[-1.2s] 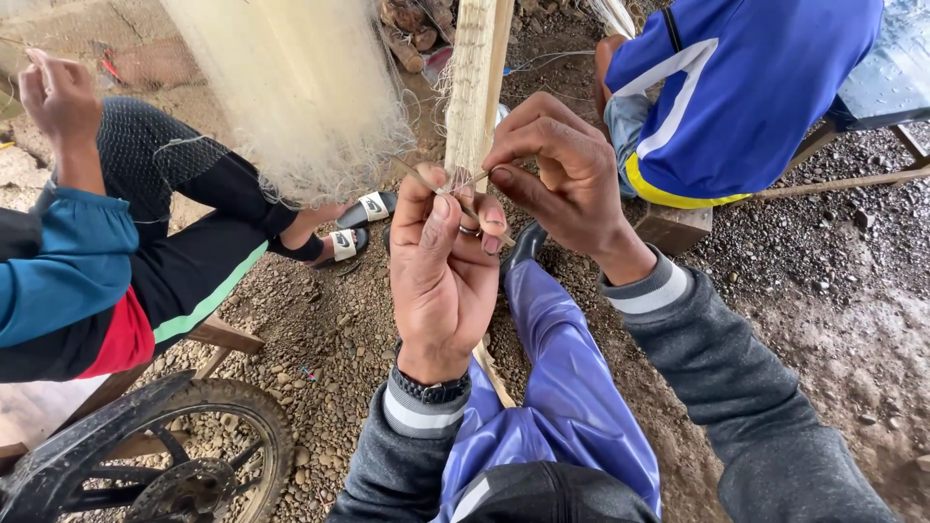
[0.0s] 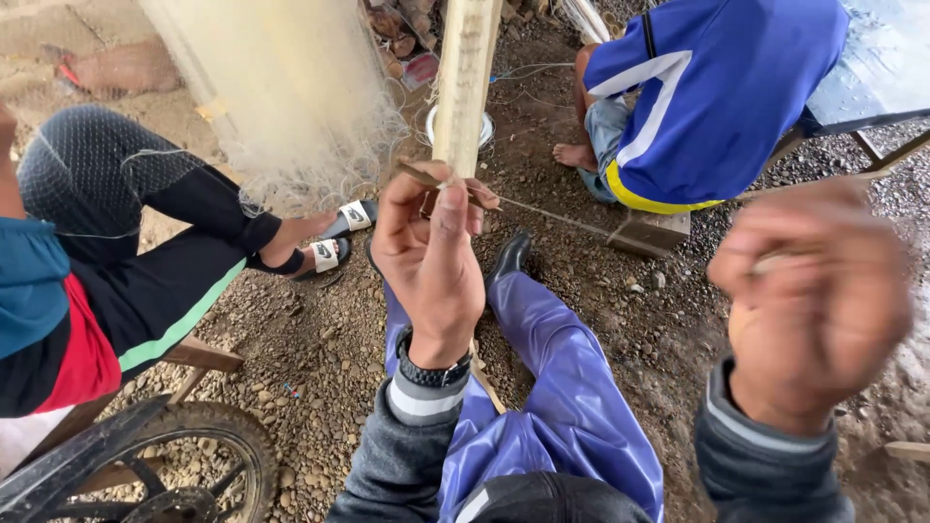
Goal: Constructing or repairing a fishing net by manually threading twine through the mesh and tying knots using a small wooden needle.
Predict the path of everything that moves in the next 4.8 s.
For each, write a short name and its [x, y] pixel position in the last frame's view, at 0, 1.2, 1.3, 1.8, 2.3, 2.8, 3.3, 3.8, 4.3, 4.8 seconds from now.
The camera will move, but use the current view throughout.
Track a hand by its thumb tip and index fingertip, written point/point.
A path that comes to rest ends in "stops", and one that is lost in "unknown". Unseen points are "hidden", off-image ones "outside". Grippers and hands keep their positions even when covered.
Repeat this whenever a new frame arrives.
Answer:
wooden netting needle with twine: [770, 264] [683, 199] [624, 176] [523, 195] [517, 203] [507, 210] [500, 213] [507, 218] [829, 374] [596, 452]
thin wooden mesh gauge stick: [445, 187] [480, 229] [487, 234] [473, 240] [476, 241] [475, 241] [473, 241] [483, 227] [474, 196] [491, 221]
gathered strip of white fishing net: [464, 84] [484, 123] [487, 122] [473, 116] [477, 113] [477, 114] [473, 112] [486, 108] [476, 101] [490, 119]
left hand: [453, 189]/[449, 175] [479, 235]/[478, 225] [480, 240]/[476, 224] [462, 240]/[461, 224] [464, 243]/[462, 222] [464, 244]/[463, 225] [462, 243]/[460, 224] [484, 239]/[476, 215] [478, 208]/[477, 188] [492, 238]/[488, 232]
right hand: [798, 262]/[762, 222] [704, 187]/[681, 184] [658, 161]/[647, 153] [543, 189]/[526, 173] [533, 195]/[517, 183] [520, 205]/[507, 196] [517, 209]/[502, 202] [557, 258]/[514, 197] [919, 431]/[907, 385] [556, 414]/[544, 383]

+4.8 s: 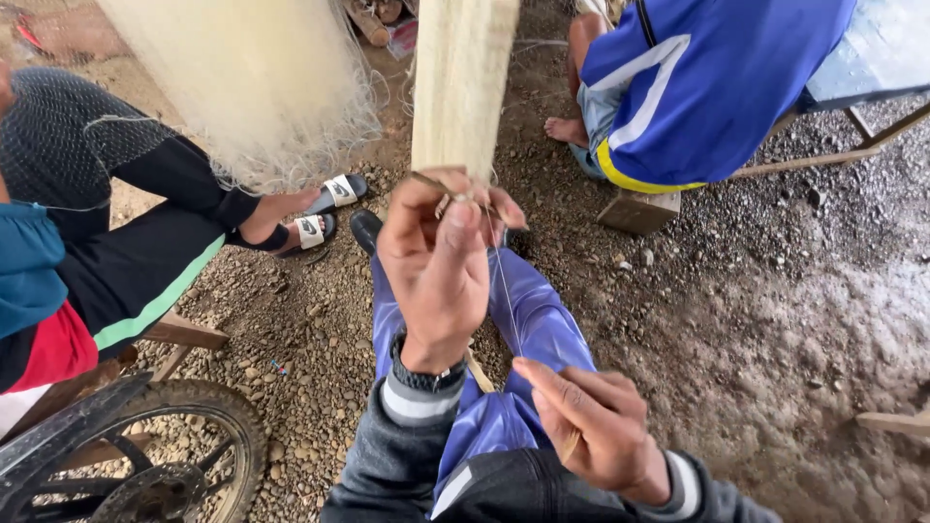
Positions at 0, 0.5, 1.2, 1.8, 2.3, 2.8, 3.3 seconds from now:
wooden netting needle with twine: [574, 436] hidden hidden [628, 275] [566, 318] [525, 348] [618, 122]
thin wooden mesh gauge stick: [465, 199] [462, 197] [458, 201] [452, 183] [451, 187] [469, 178] [445, 135]
gathered strip of white fishing net: [462, 87] [464, 81] [456, 77] [448, 68] [453, 68] [471, 60] [474, 41]
left hand: [466, 217]/[463, 211] [452, 202]/[457, 191] [445, 202]/[448, 187] [447, 198]/[457, 177] [447, 186]/[453, 187] [472, 210]/[456, 167] [483, 165]/[455, 126]
right hand: [535, 398]/[523, 367] [630, 214]/[611, 175] [529, 199]/[509, 151] [706, 321]/[682, 328] [573, 346]/[555, 318] [501, 315]/[478, 299] [630, 44]/[598, 60]

